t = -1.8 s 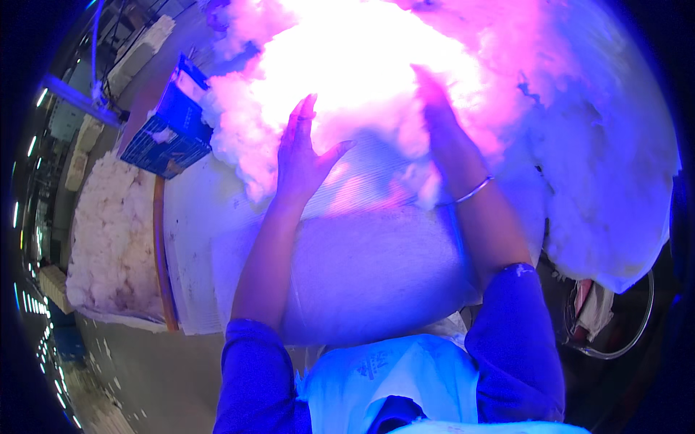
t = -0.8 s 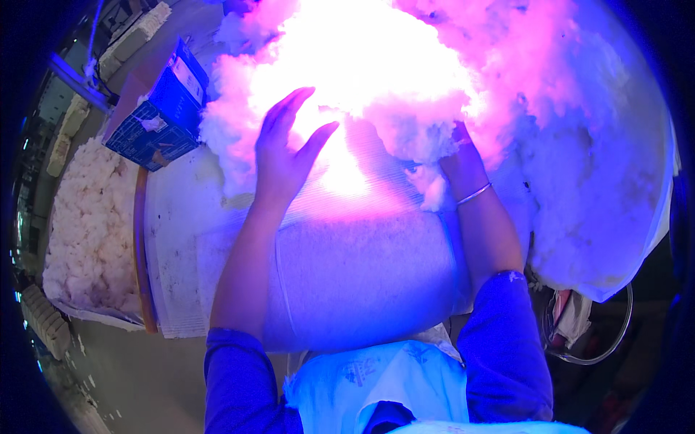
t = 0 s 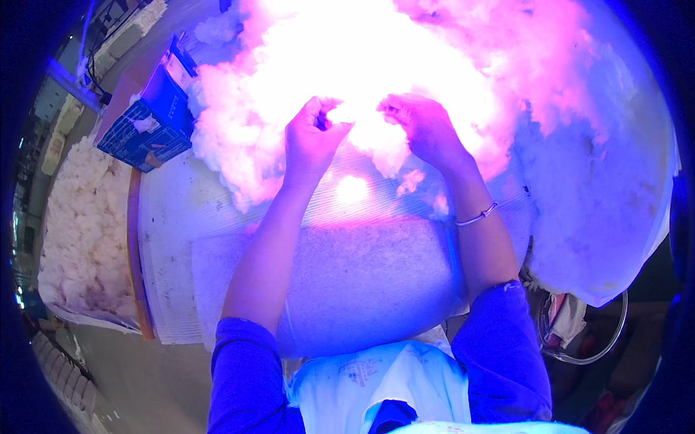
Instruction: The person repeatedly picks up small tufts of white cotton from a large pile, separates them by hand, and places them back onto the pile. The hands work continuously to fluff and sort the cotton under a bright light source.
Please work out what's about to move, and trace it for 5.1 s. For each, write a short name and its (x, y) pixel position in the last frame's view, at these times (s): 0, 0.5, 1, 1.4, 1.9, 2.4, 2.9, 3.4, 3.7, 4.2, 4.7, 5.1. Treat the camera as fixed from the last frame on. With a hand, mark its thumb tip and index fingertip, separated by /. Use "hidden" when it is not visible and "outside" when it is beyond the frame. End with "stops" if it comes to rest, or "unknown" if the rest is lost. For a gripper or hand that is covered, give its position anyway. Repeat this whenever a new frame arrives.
large clump of white cotton: (369, 81) (375, 82) (357, 94) (356, 82) (356, 91) (360, 84) (357, 81) (353, 86) (356, 86) (356, 89) (362, 92) (365, 90)
left hand: (347, 123)/(340, 106) (348, 127)/(347, 109) (353, 142)/(358, 152) (327, 101)/(320, 80) (329, 98)/(323, 99) (323, 98)/(318, 87) (335, 101)/(325, 80) (325, 105)/(314, 94) (329, 103)/(316, 90) (328, 102)/(315, 92) (334, 103)/(324, 84) (289, 94)/(287, 84)
right hand: (385, 117)/(383, 110) (361, 126)/(359, 117) (374, 42)/(368, 39) (351, 89)/(350, 89) (370, 72)/(359, 61) (342, 87)/(342, 77) (345, 84)/(345, 88) (357, 77)/(353, 67) (342, 88)/(335, 77) (328, 90)/(327, 84) (342, 72)/(338, 72) (432, 93)/(404, 86)

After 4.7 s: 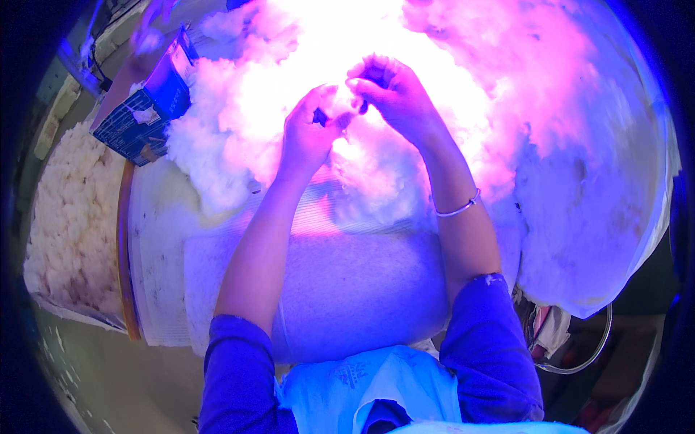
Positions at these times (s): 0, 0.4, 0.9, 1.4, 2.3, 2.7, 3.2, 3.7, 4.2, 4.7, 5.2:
large clump of white cotton: (369, 103) (370, 100) (376, 100) (382, 105) (389, 102) (382, 108) (388, 108) (387, 106) (392, 104) (389, 106) (372, 115)
small cotton tuft: hidden hidden hidden hidden hidden hidden hidden (349, 108) (280, 28) hidden hidden
left hand: (339, 111)/(331, 91) (294, 98)/(292, 88) (330, 134)/(317, 139) (329, 134)/(329, 106) (357, 177)/(364, 164) (343, 127)/(346, 106) (375, 159)/(378, 150) (350, 112)/(339, 99) (357, 134)/(359, 128) (371, 138)/(363, 115) (328, 134)/(330, 123)
right hand: (354, 82)/(349, 81) (434, 108)/(408, 99) (410, 100)/(402, 89) (419, 112)/(401, 95) (339, 96)/(337, 90) (348, 87)/(346, 85) (335, 130)/(323, 121) (351, 101)/(347, 99) (294, 31)/(281, 13) (164, 41)/(169, 16) (407, 106)/(416, 91)

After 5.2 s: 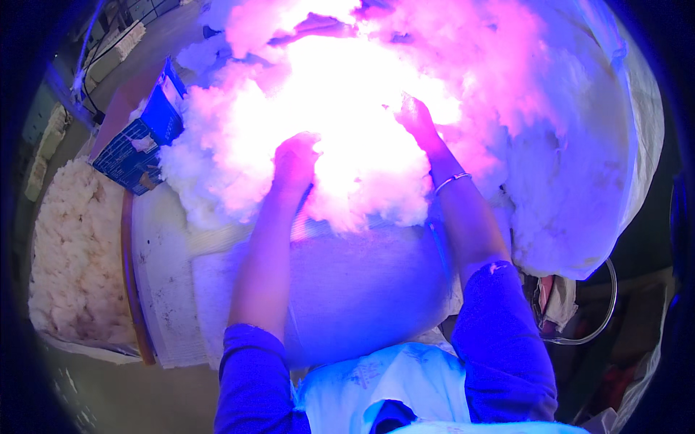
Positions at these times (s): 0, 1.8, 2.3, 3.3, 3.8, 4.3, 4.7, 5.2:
large clump of white cotton: (353, 125) (357, 134) (354, 144) (361, 139) (357, 141) (350, 138) (345, 135) (358, 126)
left hand: (315, 147)/(315, 137) (318, 121)/(313, 113) (326, 127)/(319, 114) (347, 148)/(342, 121) (328, 152)/(324, 140) (284, 152)/(284, 132) (309, 154)/(309, 128) (328, 164)/(345, 153)
right hand: (384, 112)/(390, 97) (346, 116)/(343, 109) (369, 101)/(369, 99) (347, 129)/(347, 123) (383, 102)/(379, 88) (411, 111)/(407, 88) (380, 107)/(376, 86) (398, 103)/(393, 79)

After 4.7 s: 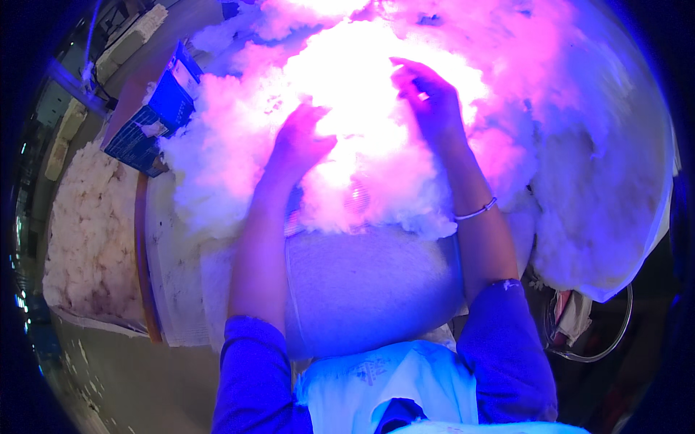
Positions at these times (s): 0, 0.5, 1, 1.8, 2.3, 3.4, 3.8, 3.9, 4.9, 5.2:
large clump of white cotton: (364, 119) (378, 110) (369, 116) (369, 109) (377, 100) (386, 104) (376, 113) (375, 110) (364, 110) (370, 111)
left hand: (326, 138)/(326, 110) (345, 149)/(363, 139) (293, 148)/(303, 142) (333, 125)/(329, 105) (340, 135)/(337, 101) (343, 132)/(339, 95) (337, 135)/(338, 121) (344, 137)/(340, 123) (363, 146)/(368, 134) (348, 145)/(350, 136)
right hand: (402, 91)/(397, 68) (422, 88)/(417, 62) (422, 97)/(419, 86) (384, 93)/(379, 78) (363, 116)/(361, 107) (357, 120)/(356, 111) (410, 71)/(409, 64) (406, 84)/(405, 68) (399, 81)/(397, 63) (405, 99)/(404, 77)

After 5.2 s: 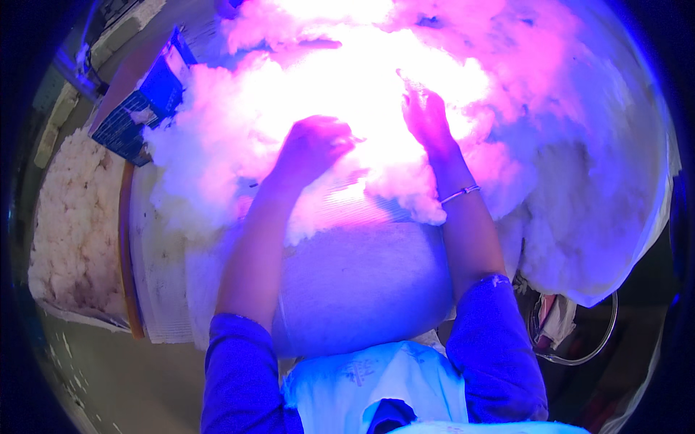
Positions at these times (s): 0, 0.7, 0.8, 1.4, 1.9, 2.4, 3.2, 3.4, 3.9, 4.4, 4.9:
large clump of white cotton: (364, 109) (363, 106) (352, 108) (334, 110) (344, 109) (370, 103) (352, 99) (350, 101) (354, 99) (370, 95) (356, 99)
left hand: (340, 142)/(342, 132) (294, 113)/(295, 91) (262, 101)/(262, 87) (219, 129)/(227, 116) (274, 115)/(280, 99) (314, 118)/(323, 101) (282, 118)/(272, 129) (295, 142)/(281, 143) (272, 108)/(265, 90) (296, 119)/(299, 94) (257, 99)/(264, 92)
right hand: (399, 98)/(400, 77) (384, 102)/(383, 79) (399, 99)/(395, 85) (404, 97)/(403, 83) (365, 93)/(356, 76) (346, 111)/(343, 103) (399, 101)/(400, 95) (402, 105)/(407, 91) (364, 114)/(360, 96) (335, 120)/(328, 103) (368, 103)/(362, 96)

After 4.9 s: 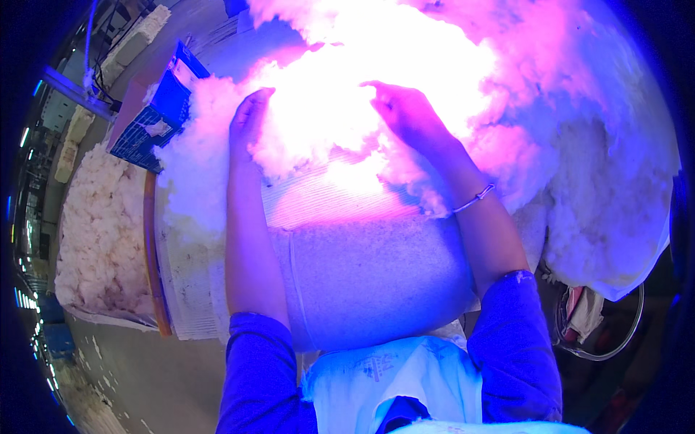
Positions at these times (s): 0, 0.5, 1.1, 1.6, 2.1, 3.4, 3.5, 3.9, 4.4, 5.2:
left hand: (266, 101)/(272, 94) (327, 120)/(317, 91) (330, 133)/(316, 104) (348, 143)/(350, 122) (332, 146)/(333, 138) (342, 128)/(339, 104) (326, 126)/(314, 95) (311, 112)/(300, 82) (342, 137)/(332, 94) (342, 133)/(341, 111)
right hand: (376, 95)/(370, 88) (388, 110)/(386, 116) (347, 116)/(340, 104) (365, 98)/(362, 96) (376, 105)/(373, 97) (378, 108)/(365, 85) (389, 113)/(376, 90) (384, 94)/(375, 79) (350, 119)/(346, 110) (390, 73)/(388, 65)

